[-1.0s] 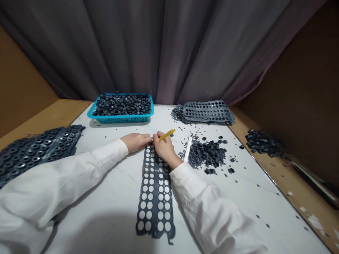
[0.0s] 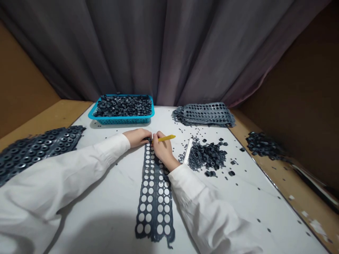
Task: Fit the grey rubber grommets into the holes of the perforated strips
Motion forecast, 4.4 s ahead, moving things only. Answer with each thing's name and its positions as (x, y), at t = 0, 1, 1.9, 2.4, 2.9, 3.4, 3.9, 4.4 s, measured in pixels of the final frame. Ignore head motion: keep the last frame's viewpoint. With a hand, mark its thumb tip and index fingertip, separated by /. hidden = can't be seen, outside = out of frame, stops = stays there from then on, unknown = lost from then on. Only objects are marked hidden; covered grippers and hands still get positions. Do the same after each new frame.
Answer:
yellow pen-shaped tool: (165, 138) (164, 139) (163, 139) (168, 139) (173, 138) (173, 137) (162, 138) (162, 140)
grey perforated strip with empty holes: (155, 189) (156, 192) (161, 190) (161, 190) (161, 190) (161, 190) (161, 190) (155, 197)
left hand: (149, 142)/(150, 141) (148, 140)/(148, 140) (149, 133)/(148, 134) (150, 129)/(149, 129) (135, 94)/(137, 92) (144, 99)/(146, 97) (141, 96)/(145, 95) (142, 206)/(138, 195)
right hand: (155, 134)/(155, 141) (155, 134)/(155, 141) (155, 134)/(154, 141) (158, 132)/(157, 140) (162, 128)/(160, 136) (162, 128)/(160, 136) (162, 131)/(158, 130) (163, 142)/(161, 137)

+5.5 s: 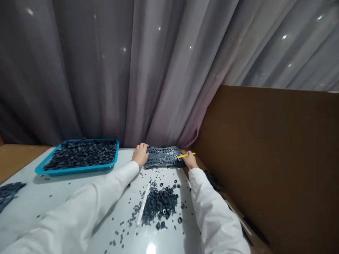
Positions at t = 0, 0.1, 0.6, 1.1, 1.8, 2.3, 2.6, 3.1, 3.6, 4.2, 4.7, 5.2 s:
yellow pen-shaped tool: (186, 155) (189, 158) (177, 169) (141, 226) outside (54, 226) (103, 194) (108, 188) (114, 228) (106, 237) outside outside
grey rubber strip filled with grommets: hidden hidden hidden hidden outside outside outside (87, 229) (87, 229) (87, 229) (80, 241) (78, 230)
left hand: (149, 154)/(151, 149) (148, 167)/(150, 162) outside outside outside outside outside (44, 213)/(49, 204) (92, 137)/(91, 135) (86, 143)/(91, 141) (87, 182)/(75, 189) (96, 183)/(87, 187)
right hand: (184, 154)/(188, 154) (185, 157)/(189, 158) (171, 168)/(177, 169) (133, 223)/(135, 213) outside (37, 229)/(46, 232) (92, 192)/(89, 194) (99, 189)/(108, 188) (100, 227)/(110, 233) (98, 228)/(102, 233) outside outside

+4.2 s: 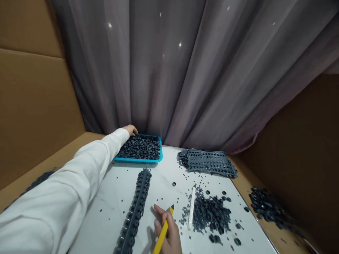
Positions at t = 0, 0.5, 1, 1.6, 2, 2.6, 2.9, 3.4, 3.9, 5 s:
yellow pen-shaped tool: (164, 230) outside outside outside outside outside outside (171, 168) hidden hidden
grey rubber strip filled with grommets: (136, 208) (133, 217) (132, 208) (151, 220) (150, 221) (148, 224) (148, 224) (149, 221) stops
left hand: (135, 136)/(138, 135) (143, 172)/(133, 176) (148, 175)/(142, 177) (151, 180)/(147, 169) (132, 161)/(134, 157) (124, 163)/(127, 161) (126, 163)/(128, 162) (118, 156)/(116, 150) (114, 153)/(117, 151) (135, 152)/(138, 147)
right hand: (157, 219)/(159, 223) outside outside outside outside outside outside (167, 165)/(167, 168) unknown

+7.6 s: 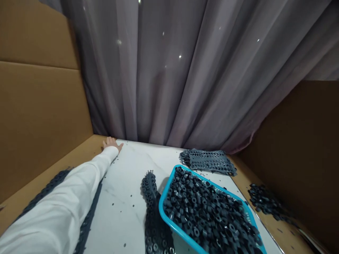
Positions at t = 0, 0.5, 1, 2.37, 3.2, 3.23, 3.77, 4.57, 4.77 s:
yellow pen-shaped tool: hidden hidden hidden (178, 168) (190, 218) (190, 216) (145, 184) outside outside
grey rubber strip filled with grommets: (154, 215) (154, 215) (160, 224) (156, 217) (150, 230) (150, 232) (145, 236) (146, 228) (146, 226)
left hand: (127, 144)/(123, 141) (129, 143)/(124, 137) (147, 201)/(154, 189) (157, 179)/(154, 178) (119, 230)/(115, 216) (119, 233)/(115, 218) outside outside outside

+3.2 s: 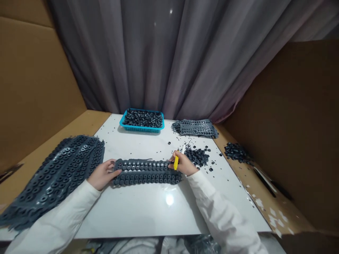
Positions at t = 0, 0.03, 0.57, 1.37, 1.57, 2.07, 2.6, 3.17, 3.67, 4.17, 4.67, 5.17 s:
yellow pen-shaped tool: (176, 162) (176, 160) (140, 142) (167, 205) (162, 208) (165, 206) (169, 201) (169, 196) (169, 195) (169, 195) stops
handful of grey rubber grommets: hidden hidden hidden hidden hidden hidden hidden (141, 176) (138, 183) hidden hidden hidden
left hand: (123, 170)/(119, 165) (123, 171)/(118, 166) (136, 196)/(132, 191) (145, 202)/(150, 196) (147, 202)/(148, 202) (139, 183)/(139, 184) (146, 197)/(150, 193) (142, 175)/(143, 174) (151, 173)/(149, 175) (151, 189)/(154, 191) (150, 177)/(149, 179) (149, 192)/(150, 189)
right hand: (169, 168)/(175, 159) (169, 166)/(175, 158) (138, 142)/(141, 140) (160, 200)/(157, 205) (154, 201)/(152, 206) (155, 200)/(154, 206) (159, 194)/(156, 200) (159, 191)/(157, 196) stops

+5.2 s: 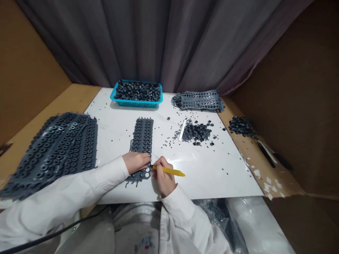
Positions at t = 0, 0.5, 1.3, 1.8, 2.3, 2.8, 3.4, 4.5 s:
yellow pen-shaped tool: (168, 171) (166, 170) (168, 159) (163, 160) (170, 155) (166, 155) (170, 150) (170, 146)
handful of grey rubber grommets: hidden hidden (139, 152) (138, 149) (137, 146) (140, 146) (144, 146) (148, 143)
left hand: (147, 165)/(149, 163) (148, 162)/(148, 165) (145, 146)/(142, 151) (148, 161)/(148, 160) (140, 141)/(140, 143) (149, 157)/(151, 155) (148, 148)/(148, 147) (151, 147)/(153, 145)
right hand: (158, 163)/(157, 169) (158, 163)/(156, 168) (158, 156)/(156, 161) (155, 157)/(154, 160) (159, 152)/(158, 157) (158, 152)/(156, 155) (161, 148)/(159, 151) (162, 144)/(160, 148)

